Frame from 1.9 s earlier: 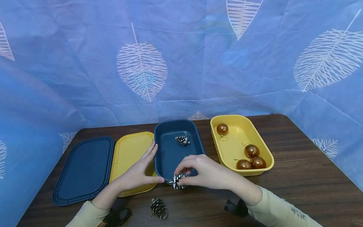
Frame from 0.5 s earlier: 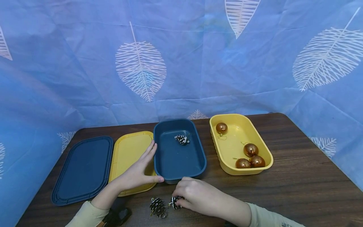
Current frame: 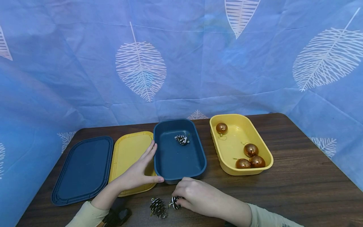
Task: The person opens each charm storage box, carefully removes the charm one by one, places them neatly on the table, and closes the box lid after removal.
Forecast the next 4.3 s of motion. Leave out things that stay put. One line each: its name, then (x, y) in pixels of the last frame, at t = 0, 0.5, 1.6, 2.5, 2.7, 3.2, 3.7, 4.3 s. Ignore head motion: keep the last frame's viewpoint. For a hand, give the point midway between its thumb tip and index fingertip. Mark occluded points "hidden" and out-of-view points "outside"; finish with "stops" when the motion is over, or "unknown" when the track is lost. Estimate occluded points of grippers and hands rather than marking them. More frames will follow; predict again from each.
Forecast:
white-tipped pine cone charm: (181, 139) (181, 139) (181, 139) (181, 144) (181, 146) (180, 145) (188, 161) (196, 192)
right hand: (179, 201) (181, 191) (184, 138) (185, 144) (185, 146) (182, 146) (190, 162) (199, 193)

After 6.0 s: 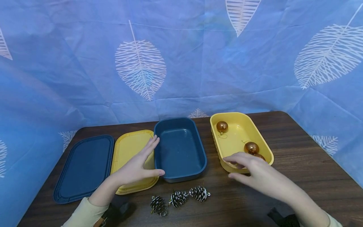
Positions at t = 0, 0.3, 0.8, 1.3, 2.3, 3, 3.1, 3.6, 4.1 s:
shiny copper ball ornament: (244, 163) (244, 163) (244, 163) (244, 163) (244, 161) (244, 161) (245, 161) (240, 154) (195, 175)
left hand: (166, 153) (174, 142) (195, 132) (239, 150) (254, 159) (249, 163) (250, 162) (248, 152) (201, 173)
right hand: (229, 168) (260, 150) (264, 150) stops

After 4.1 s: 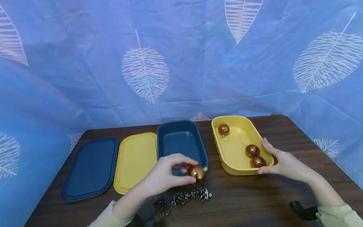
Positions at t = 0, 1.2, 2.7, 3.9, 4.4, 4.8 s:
shiny copper ball ornament: (196, 173) (163, 220) (180, 218) stops
left hand: (202, 173) (166, 221) (171, 216) (224, 149) (255, 146) (264, 155)

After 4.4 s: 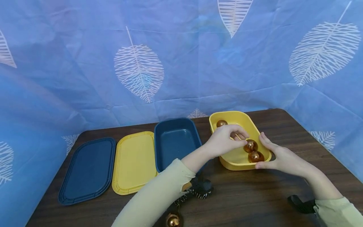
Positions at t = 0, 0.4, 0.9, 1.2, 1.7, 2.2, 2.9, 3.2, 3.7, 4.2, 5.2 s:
shiny copper ball ornament: (256, 158) (256, 158) (258, 158) (258, 157) (257, 157) (257, 157) (241, 156) (223, 169) (198, 199) (196, 210) (195, 210)
left hand: (252, 142) (261, 150) (264, 155) (263, 156) (261, 155) (260, 157) (246, 155) (227, 168) (203, 198) (200, 211) (200, 213)

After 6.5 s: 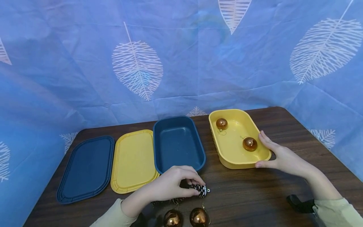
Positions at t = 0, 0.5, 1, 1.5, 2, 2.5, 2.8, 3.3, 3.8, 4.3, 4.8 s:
shiny copper ball ornament: (250, 144) (250, 144) (250, 144) (250, 144) (250, 144) (250, 145) (250, 145) (251, 147) (251, 152) (254, 149) (248, 152)
left hand: (206, 191) (208, 184) (218, 157) (238, 132) (252, 136) (254, 138) (256, 142) (255, 145) (254, 150) (259, 150) (251, 154)

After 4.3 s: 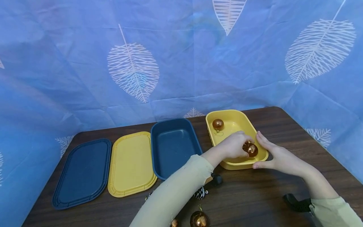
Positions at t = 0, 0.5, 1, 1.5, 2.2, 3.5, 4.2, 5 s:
shiny copper ball ornament: (251, 149) (245, 152) (245, 173) (241, 201) (231, 209) stops
left hand: (256, 150) (248, 154) (247, 175) (243, 201) (236, 211) (239, 204) (230, 130) (226, 117)

